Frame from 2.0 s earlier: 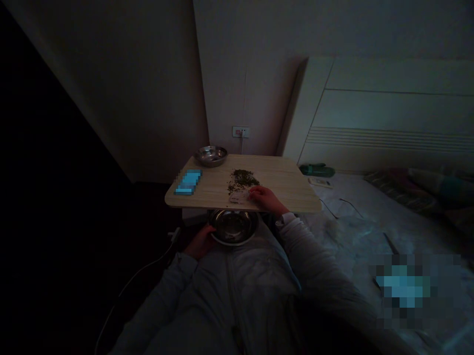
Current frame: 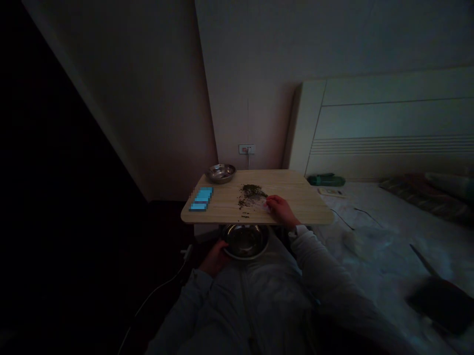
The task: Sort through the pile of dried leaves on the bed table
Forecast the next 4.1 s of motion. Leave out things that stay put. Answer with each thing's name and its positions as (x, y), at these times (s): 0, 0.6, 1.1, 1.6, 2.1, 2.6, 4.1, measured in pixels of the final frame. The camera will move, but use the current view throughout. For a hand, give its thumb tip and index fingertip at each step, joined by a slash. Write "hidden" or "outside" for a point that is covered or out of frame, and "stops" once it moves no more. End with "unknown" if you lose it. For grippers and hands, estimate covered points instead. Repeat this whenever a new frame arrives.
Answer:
thin wooden stick: (264, 198) (264, 198) (250, 202) (248, 204) (249, 204) (256, 203) (254, 205)
right hand: (267, 201)/(266, 201) (267, 202)/(266, 201) (254, 207)/(254, 207) (251, 210)/(250, 210) (253, 209)/(252, 210) (259, 207)/(258, 206) (257, 209)/(255, 209)

